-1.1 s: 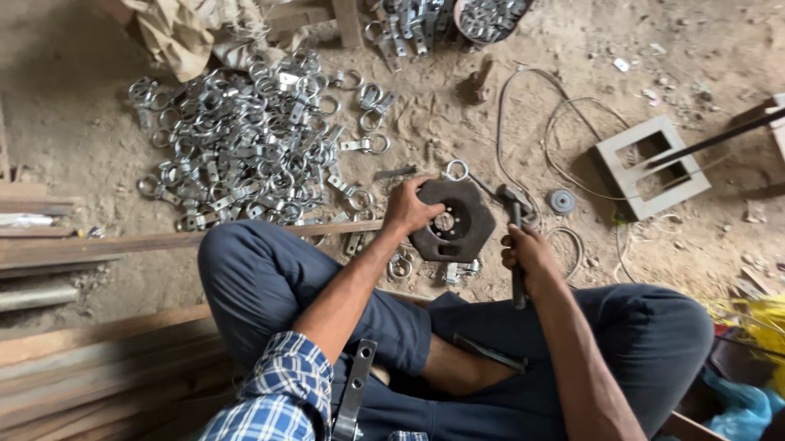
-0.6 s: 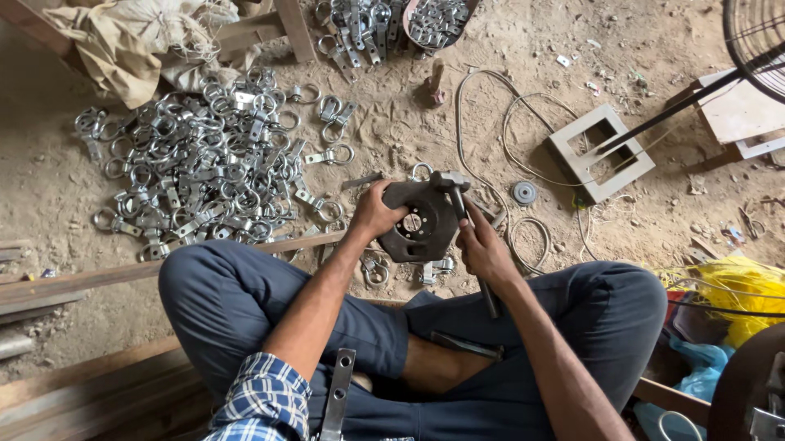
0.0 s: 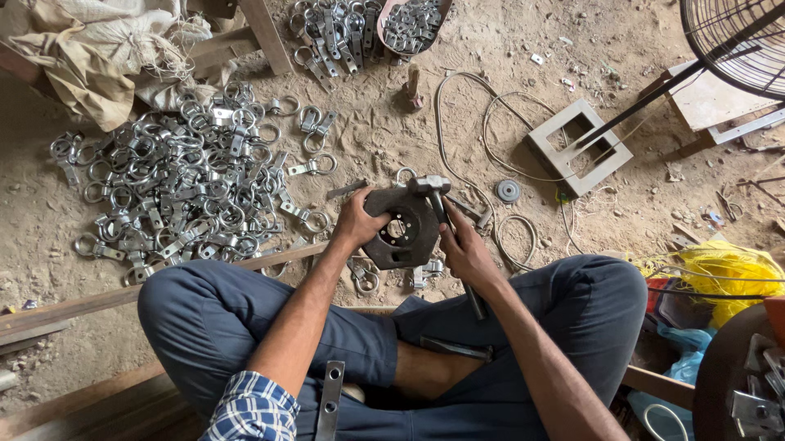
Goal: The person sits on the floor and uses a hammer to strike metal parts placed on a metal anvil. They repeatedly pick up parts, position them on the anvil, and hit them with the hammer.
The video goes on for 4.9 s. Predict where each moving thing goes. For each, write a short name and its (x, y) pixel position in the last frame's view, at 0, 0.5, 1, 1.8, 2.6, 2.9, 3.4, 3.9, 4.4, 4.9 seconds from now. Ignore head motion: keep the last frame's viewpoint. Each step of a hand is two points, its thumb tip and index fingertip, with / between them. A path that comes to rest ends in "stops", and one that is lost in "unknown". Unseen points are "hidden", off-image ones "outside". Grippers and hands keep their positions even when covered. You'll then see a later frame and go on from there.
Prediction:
hammer with dark handle: (451, 239) (451, 240) (441, 229) (437, 244) (443, 237) (448, 217) (478, 199) (476, 261) (513, 145) (396, 95)
left hand: (387, 217)/(374, 191) (399, 212)/(372, 173) (678, 378)/(679, 188) (739, 374)/(733, 161) (726, 380)/(713, 186) (639, 379)/(603, 208) (464, 280)/(449, 226) (411, 284)/(403, 280) (399, 171)/(385, 138) (420, 211)/(399, 220)
right hand: (441, 227)/(443, 200) (438, 228)/(442, 198) (431, 225)/(436, 198) (430, 237)/(434, 206) (433, 229)/(436, 198) (444, 216)/(447, 194) (483, 227)/(496, 166) (490, 280)/(478, 229) (535, 167)/(543, 149) (406, 117)/(409, 96)

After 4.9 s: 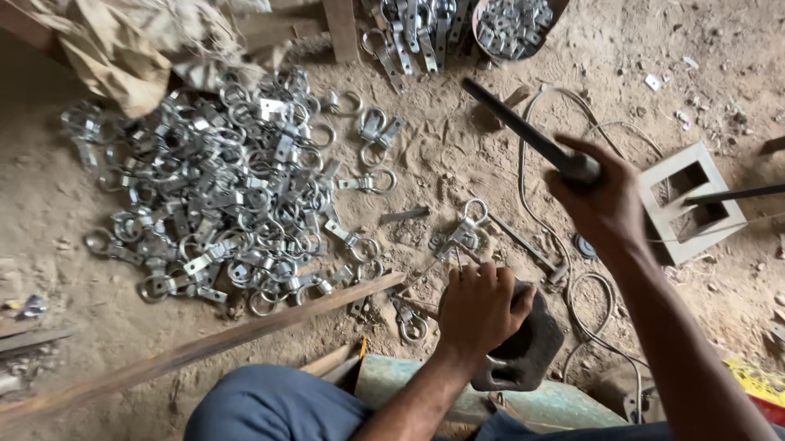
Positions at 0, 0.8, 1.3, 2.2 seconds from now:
hammer with dark handle: (540, 141) (446, 94) (407, 75) (537, 230)
metal ring with strap bracket: (385, 59) (385, 59) (397, 128) (443, 198)
left hand: (533, 293)/(496, 291) (523, 322)/(493, 299) (531, 324)/(490, 306) (538, 294)/(499, 287)
right hand: (550, 174)/(558, 146) (386, 73)/(388, 73) (397, 89)/(407, 89) (548, 236)/(550, 240)

